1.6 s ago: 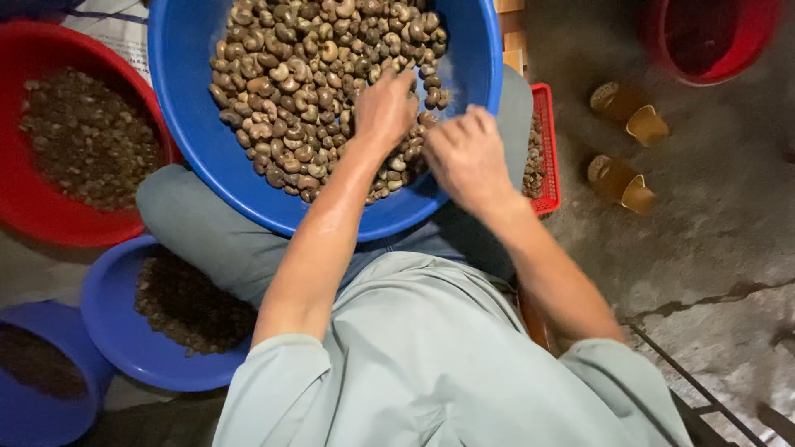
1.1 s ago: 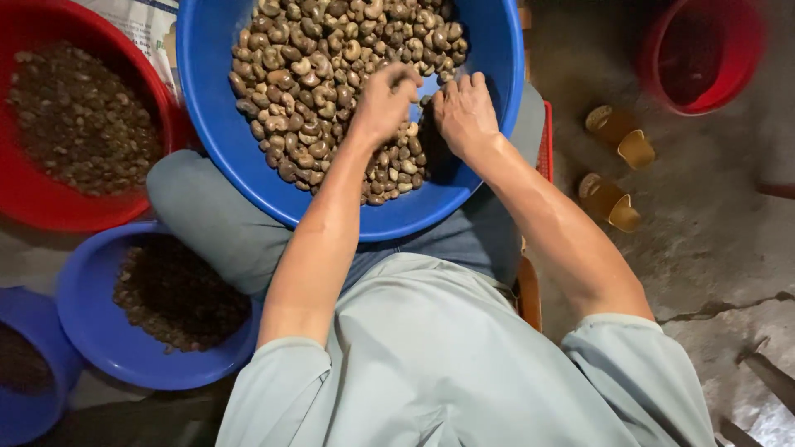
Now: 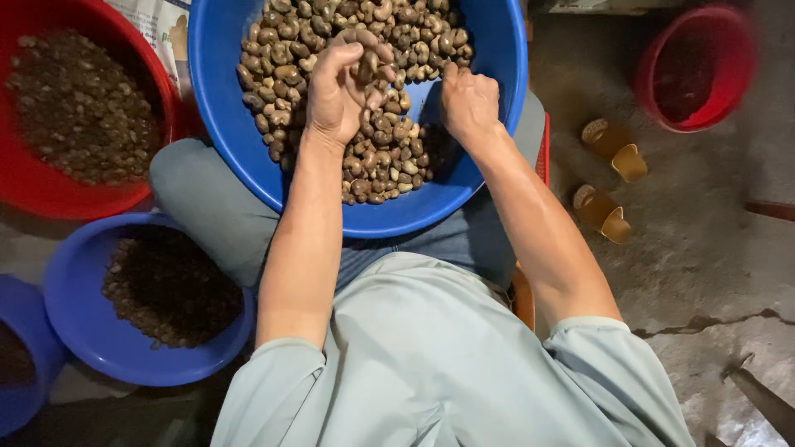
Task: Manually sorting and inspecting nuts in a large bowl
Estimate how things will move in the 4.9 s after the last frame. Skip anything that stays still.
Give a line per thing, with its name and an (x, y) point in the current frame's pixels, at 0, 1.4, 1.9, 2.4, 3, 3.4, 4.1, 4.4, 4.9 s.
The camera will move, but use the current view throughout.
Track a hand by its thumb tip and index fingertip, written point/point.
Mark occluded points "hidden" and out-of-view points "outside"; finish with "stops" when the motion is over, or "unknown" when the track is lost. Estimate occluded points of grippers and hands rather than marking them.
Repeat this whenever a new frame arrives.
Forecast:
left hand: (362, 51)/(372, 45) (346, 114)/(372, 87) (346, 93)/(372, 75) (369, 93)/(385, 74) (387, 75)/(385, 65) (356, 30)/(375, 29) (385, 49)/(388, 65) (375, 35)/(384, 61) (384, 67)/(386, 61)
right hand: (457, 93)/(454, 79) (413, 89)/(396, 58) (412, 114)/(418, 106) (417, 107)/(403, 76) (430, 107)/(418, 78) (422, 79)/(410, 53) (469, 13)/(462, 44) (452, 96)/(442, 68) (444, 68)/(455, 63)

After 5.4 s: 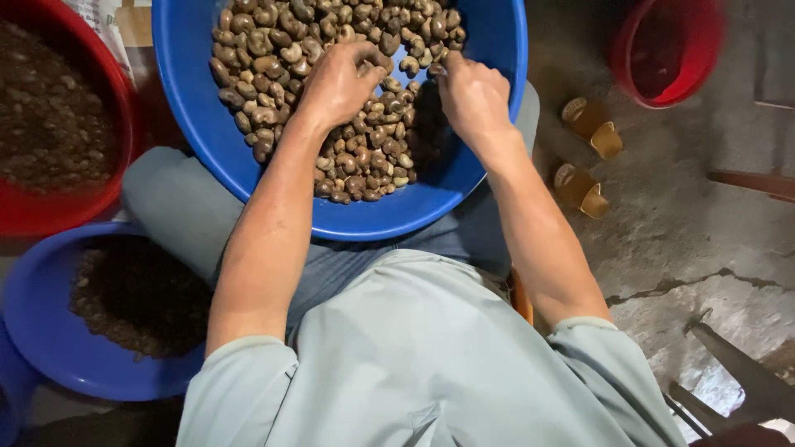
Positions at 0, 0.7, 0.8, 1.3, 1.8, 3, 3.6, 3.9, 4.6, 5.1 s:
handful of cashew nuts: hidden (500, 79) (511, 80) hidden hidden hidden (456, 66) (464, 65) (482, 64) (496, 63)
left hand: (383, 72)/(374, 51) (395, 117)/(401, 92) (392, 116)/(399, 101) (409, 70)/(402, 70) (392, 33)/(398, 48) (382, 70)/(389, 67) (390, 107)/(397, 97) (390, 93)/(387, 58) (371, 77)/(371, 49) (377, 73)/(382, 51)
right hand: (446, 73)/(456, 77) (506, 51)/(486, 35) (539, 34)/(498, 39) (434, 84)/(437, 82) (424, 95)/(437, 85) (415, 48)/(420, 61) (448, 14)/(459, 37) (425, 40)/(424, 38) (392, 40)/(404, 35) (510, 20)/(490, 35)

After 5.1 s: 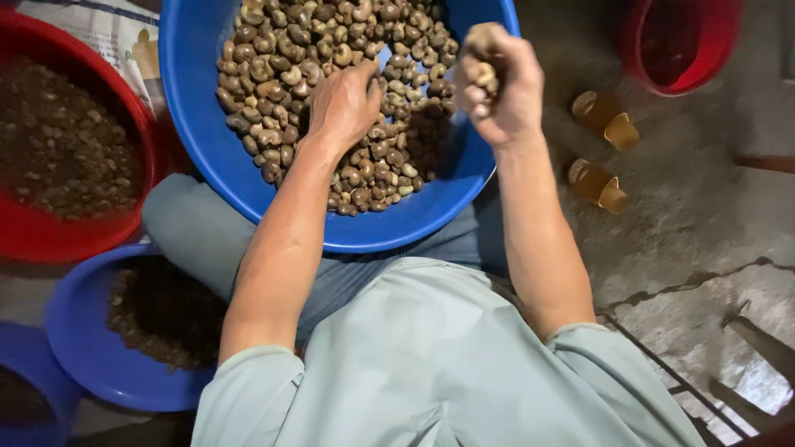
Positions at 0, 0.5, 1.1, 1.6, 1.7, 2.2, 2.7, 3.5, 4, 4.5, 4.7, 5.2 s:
handful of cashew nuts: (486, 72) (565, 89) (492, 118) hidden hidden hidden (484, 114) (474, 128) (473, 138) stops
handful of cashew nuts: hidden hidden (383, 84) (366, 94) (367, 94) hidden hidden hidden hidden hidden hidden hidden
left hand: (374, 87)/(378, 66) (403, 76)/(390, 58) (383, 57)/(397, 59) (371, 52)/(379, 67) (380, 59)/(381, 69) (385, 101)/(380, 72) (391, 109)/(384, 94) (366, 116)/(367, 87) (370, 122)/(372, 127) (376, 125)/(375, 111) (374, 130)/(375, 116) (365, 122)/(365, 110)
right hand: (495, 30)/(477, 46) (588, 45)/(564, 68) (474, 78)/(471, 78) (432, 111)/(438, 103) (435, 115)/(435, 92) (416, 108)/(430, 101) (497, 86)/(480, 94) (486, 82)/(467, 98) (477, 87)/(464, 119) (487, 84)/(463, 111) (487, 83)/(460, 109) (503, 84)/(462, 109)

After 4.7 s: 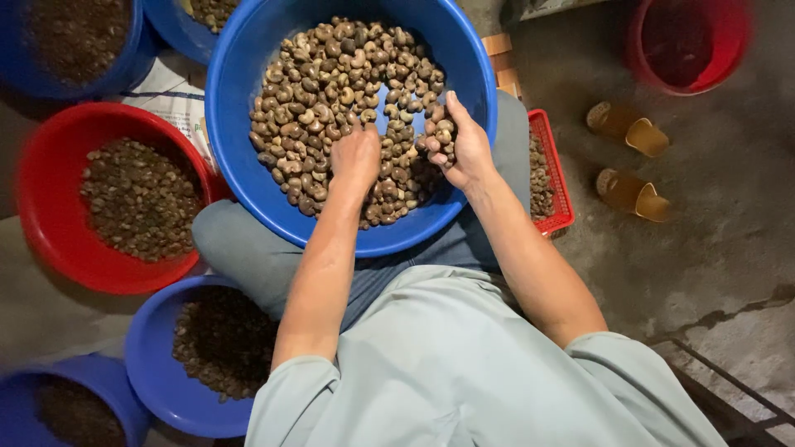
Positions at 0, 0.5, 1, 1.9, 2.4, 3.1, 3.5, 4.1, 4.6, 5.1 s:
handful of cashew nuts: (441, 137) (445, 136) (448, 135) (412, 177) (537, 140) (539, 178) hidden hidden hidden hidden
left hand: (372, 150)/(373, 138) (365, 145)/(364, 135) (368, 145)/(365, 137) (424, 173)/(427, 150) (408, 136)/(405, 116) (440, 135)/(439, 107) (428, 151)/(429, 138) (443, 114)/(432, 86) (379, 120)/(381, 118) (351, 109)/(358, 101)
right hand: (449, 90)/(433, 117) (465, 90)/(434, 117) (468, 93)/(435, 118) (402, 138)/(386, 156) (553, 101)/(524, 119) (549, 158)/(537, 167) (541, 164)/(539, 170) (537, 119)/(534, 108) (434, 103)/(431, 92) (411, 90)/(422, 86)

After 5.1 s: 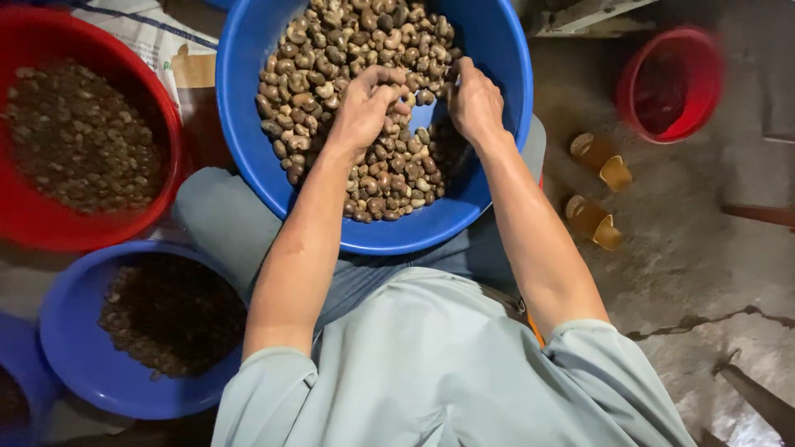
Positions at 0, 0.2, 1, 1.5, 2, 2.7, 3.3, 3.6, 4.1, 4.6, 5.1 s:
handful of cashew nuts: hidden hidden hidden hidden hidden (469, 74) (467, 77) (466, 78) (465, 80) (491, 77) (522, 74)
left hand: (396, 92)/(405, 85) (395, 91)/(404, 84) (400, 89)/(403, 92) (402, 113)/(401, 90) (402, 83)/(407, 95) (401, 85)/(397, 63) (389, 82)/(389, 75) (398, 91)/(396, 80) (406, 97)/(399, 99) (394, 61)/(397, 73) (397, 106)/(404, 94)
right hand: (450, 83)/(461, 82) (446, 92)/(456, 78) (440, 116)/(454, 85) (450, 99)/(456, 90) (446, 56)/(447, 50) (474, 50)/(470, 51) (426, 76)/(436, 68) (441, 42)/(453, 57) (473, 43)/(466, 70) (423, 90)/(442, 79) (543, 24)/(521, 50)

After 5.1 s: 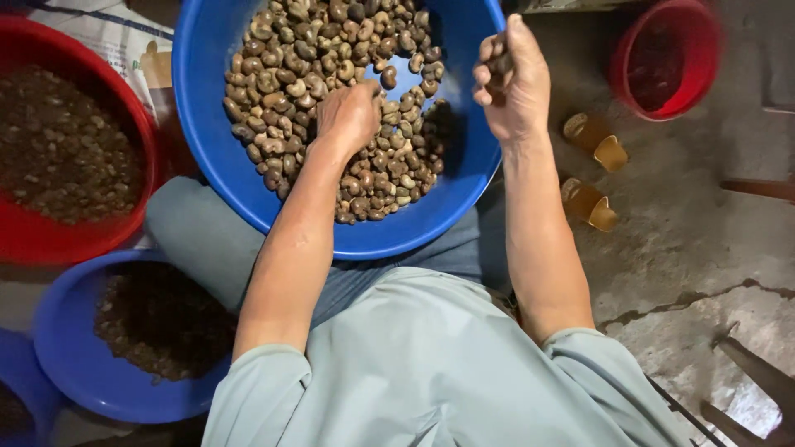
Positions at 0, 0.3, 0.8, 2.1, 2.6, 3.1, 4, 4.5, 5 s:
left hand: (373, 105)/(380, 92) (385, 95)/(381, 82) (388, 76)/(375, 70) (360, 78)/(360, 64) (364, 85)/(366, 70) (365, 81)/(367, 59) (381, 102)/(377, 84) (379, 92)/(375, 72) (367, 81)/(366, 66)
right hand: (516, 18)/(495, 46) (427, 69)/(437, 65) (411, 68)/(423, 69) (390, 70)/(389, 51) (399, 86)/(405, 78) (395, 80)/(391, 50) (422, 92)/(418, 81) (406, 77)/(394, 66) (403, 59)/(411, 60)

